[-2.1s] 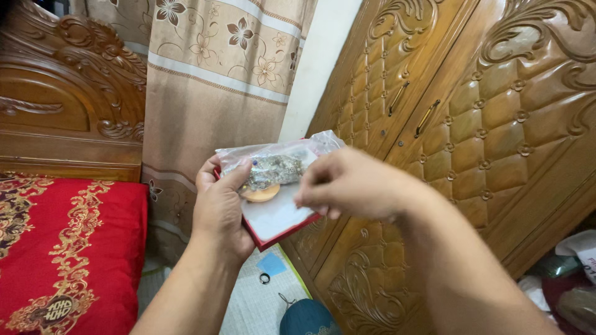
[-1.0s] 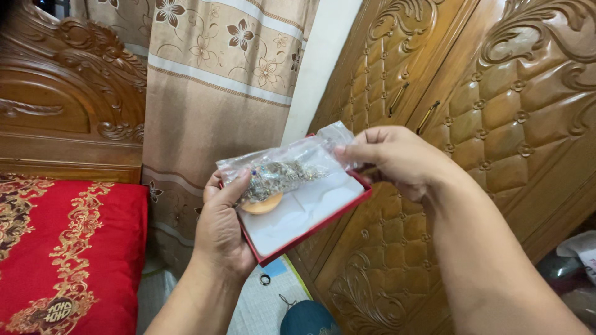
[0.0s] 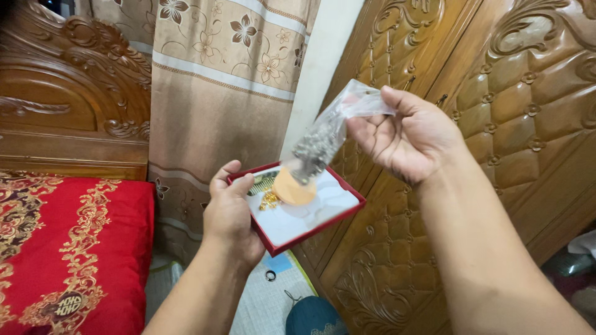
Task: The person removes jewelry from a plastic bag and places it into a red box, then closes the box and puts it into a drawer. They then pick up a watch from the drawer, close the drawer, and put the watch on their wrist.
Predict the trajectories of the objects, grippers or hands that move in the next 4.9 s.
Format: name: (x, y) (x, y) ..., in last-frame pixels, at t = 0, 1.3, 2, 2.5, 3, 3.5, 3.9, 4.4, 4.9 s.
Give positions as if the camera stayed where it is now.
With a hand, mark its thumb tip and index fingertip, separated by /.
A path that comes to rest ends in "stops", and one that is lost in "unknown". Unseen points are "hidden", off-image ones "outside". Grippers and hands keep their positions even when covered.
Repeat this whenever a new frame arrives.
red jewelry box with white lining: (294, 203) (278, 200) (288, 202) (297, 206) (302, 210) (301, 207) (300, 228) (270, 247) (242, 284)
small clear plastic bag of silver jewelry: (326, 138) (349, 177) (346, 175) (345, 181) (312, 196) (300, 202) (298, 229) (269, 250) (242, 289)
round peach makeup sponge: (294, 188) (279, 186) (289, 189) (296, 191) (295, 193) (294, 194) (295, 217) (259, 247) (234, 287)
ornate bronze comb: (264, 183) (264, 176) (276, 177) (275, 180) (274, 183) (273, 186) (281, 211) (256, 237) (230, 279)
gold chain jewelry: (268, 201) (257, 202) (268, 205) (277, 205) (283, 215) hidden hidden hidden hidden
left hand: (246, 175)/(240, 161) (256, 171)/(222, 173) (266, 175)/(235, 173) (275, 175)/(247, 170) (268, 182)/(255, 179) (255, 178)/(250, 181) (256, 196)/(262, 200) (243, 244)/(238, 239) (220, 289)/(212, 288)
right hand: (389, 88)/(358, 97) (364, 160)/(334, 164) (355, 185)/(331, 164) (343, 182)/(331, 167) (324, 181)/(306, 174) (389, 197)/(376, 205) (349, 212)/(342, 201) (325, 270)/(309, 272) outside

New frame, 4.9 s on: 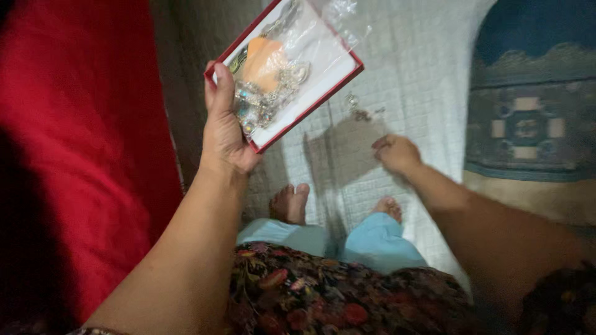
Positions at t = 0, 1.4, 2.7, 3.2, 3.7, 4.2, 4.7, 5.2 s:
ornate bronze comb: (253, 48) (239, 51) hidden hidden hidden hidden hidden hidden
left hand: (218, 73)/(225, 62) (219, 54)/(233, 43) unknown
right hand: (378, 155)/(375, 147) (393, 139)/(401, 135) unknown

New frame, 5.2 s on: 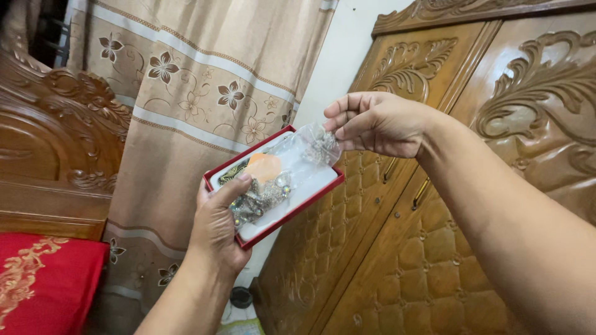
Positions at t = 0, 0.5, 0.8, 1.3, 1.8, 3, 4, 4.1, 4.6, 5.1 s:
red jewelry box with white lining: (274, 184) (270, 182) (276, 193) (279, 192) (277, 187) (286, 193) (303, 211) (303, 210) (305, 229) (303, 250)
small clear plastic bag of silver jewelry: (279, 181) (276, 180) (280, 189) (285, 186) (285, 183) (295, 195) (318, 205) (320, 209) (335, 219) (368, 251)
small silver jewelry piece: (323, 143) (315, 156) (320, 168) (294, 184) hidden hidden hidden hidden hidden hidden
round peach makeup sponge: (263, 171) (260, 167) (265, 176) (267, 176) (269, 172) (283, 179) (302, 196) (306, 196) (297, 218) (295, 245)
ornate bronze comb: (238, 171) (236, 167) (241, 173) (244, 175) (243, 172) (264, 171) (279, 193) (282, 190) (295, 210) (305, 226)
left hand: (248, 176)/(236, 163) (244, 172)/(243, 157) (248, 180)/(244, 169) (254, 179)/(249, 168) (255, 177)/(240, 167) (275, 183)/(249, 164) (300, 193)/(276, 183) (302, 192)/(279, 181) (290, 193)/(286, 199) (276, 224)/(285, 223)
right hand: (343, 132)/(333, 113) (332, 129)/(332, 133) (330, 147)/(331, 141) (339, 137)/(343, 130) (327, 152)/(332, 161) (338, 170)/(336, 176) (340, 183)/(340, 195) (338, 192)/(333, 199) (361, 195)/(336, 201) (409, 256)/(364, 238)

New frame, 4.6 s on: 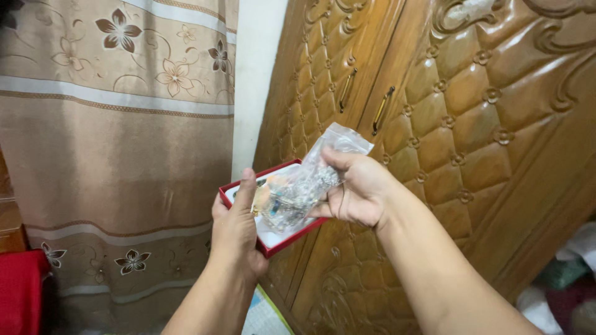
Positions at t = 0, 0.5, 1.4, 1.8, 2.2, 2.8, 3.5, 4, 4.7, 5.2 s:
red jewelry box with white lining: (277, 207) (284, 226) (349, 273) (370, 294) (393, 311) (393, 320) (395, 324) outside outside (408, 329)
small clear plastic bag of silver jewelry: (307, 182) (344, 205) (451, 310) outside outside outside outside outside outside outside
round peach makeup sponge: (265, 197) (274, 223) (340, 273) (361, 295) (383, 312) (384, 322) (386, 325) outside outside outside
square orange makeup sponge: hidden (282, 207) (349, 257) (368, 281) (390, 297) (391, 307) (393, 310) (402, 324) outside (422, 333)
ornate bronze comb: (260, 189) (278, 200) (344, 252) (366, 274) (392, 291) (392, 301) (394, 304) (402, 317) (423, 334) (403, 308)
gold chain jewelry: hidden hidden hidden hidden hidden hidden hidden hidden outside (399, 319)
left hand: (246, 174)/(246, 180) (246, 210)/(256, 204) (327, 261)/(329, 250) (349, 288)/(352, 279) (372, 306)/(372, 300) (375, 314)/(373, 306) (378, 316)/(375, 309) (387, 328)/(384, 318) (409, 334)/(410, 326) (381, 313)/(387, 306)
right hand: (327, 148)/(303, 162) (392, 195)/(342, 192) (498, 314)/(447, 287) outside outside outside outside outside outside outside/(418, 332)

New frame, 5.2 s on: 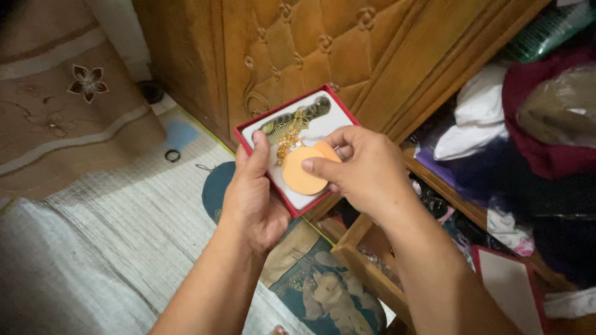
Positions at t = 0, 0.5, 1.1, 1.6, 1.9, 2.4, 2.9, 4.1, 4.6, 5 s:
red jewelry box with white lining: (302, 149) (293, 129) (300, 120) (327, 131) (323, 127) (325, 128) (318, 127) outside outside outside
round peach makeup sponge: (305, 170) (298, 151) (299, 144) (312, 148) (306, 145) (306, 144) (302, 144) outside outside outside
square orange makeup sponge: (326, 152) (327, 142) (328, 129) (355, 135) (350, 135) (353, 135) (346, 137) outside outside outside
ornate bronze comb: (295, 120) (278, 99) (285, 88) (305, 91) (306, 89) (301, 85) (293, 84) outside hidden outside
gold chain jewelry: (290, 138) (276, 119) (287, 103) (306, 108) (302, 108) (306, 107) (304, 109) outside outside outside
left hand: (256, 132)/(273, 121) (243, 114)/(257, 102) (286, 117)/(263, 87) (309, 144)/(287, 82) (301, 135)/(289, 77) (301, 137)/(290, 71) (297, 135)/(283, 67) outside unknown
right hand: (309, 163)/(322, 151) (295, 149)/(303, 133) (338, 128)/(351, 127) (333, 88)/(325, 76) (343, 73)/(346, 66) (337, 94)/(322, 86) (353, 105)/(309, 96) outside outside outside

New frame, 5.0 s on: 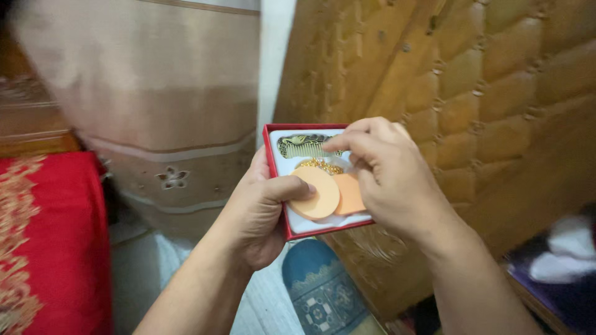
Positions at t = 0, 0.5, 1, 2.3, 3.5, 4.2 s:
red jewelry box with white lining: (323, 179) (409, 203) (486, 219) (560, 244) (460, 329) (454, 313)
round peach makeup sponge: (315, 193) (397, 214) (474, 232) (542, 264) outside (441, 324)
square orange makeup sponge: (349, 194) (434, 224) (535, 239) (590, 255) outside (469, 322)
ornate bronze comb: (313, 145) (407, 169) (486, 187) (553, 218) (454, 308) (450, 294)
gold chain jewelry: (319, 166) (404, 188) (484, 205) (543, 238) (450, 321) (446, 307)
left hand: (309, 191)/(309, 138) (397, 204)/(410, 162) (468, 203)/(459, 178) (551, 246)/(526, 215) (445, 318)/(445, 306) (441, 304)/(442, 294)
right hand: (363, 163)/(333, 155) (445, 199)/(413, 186) (503, 247)/(503, 216) outside outside outside

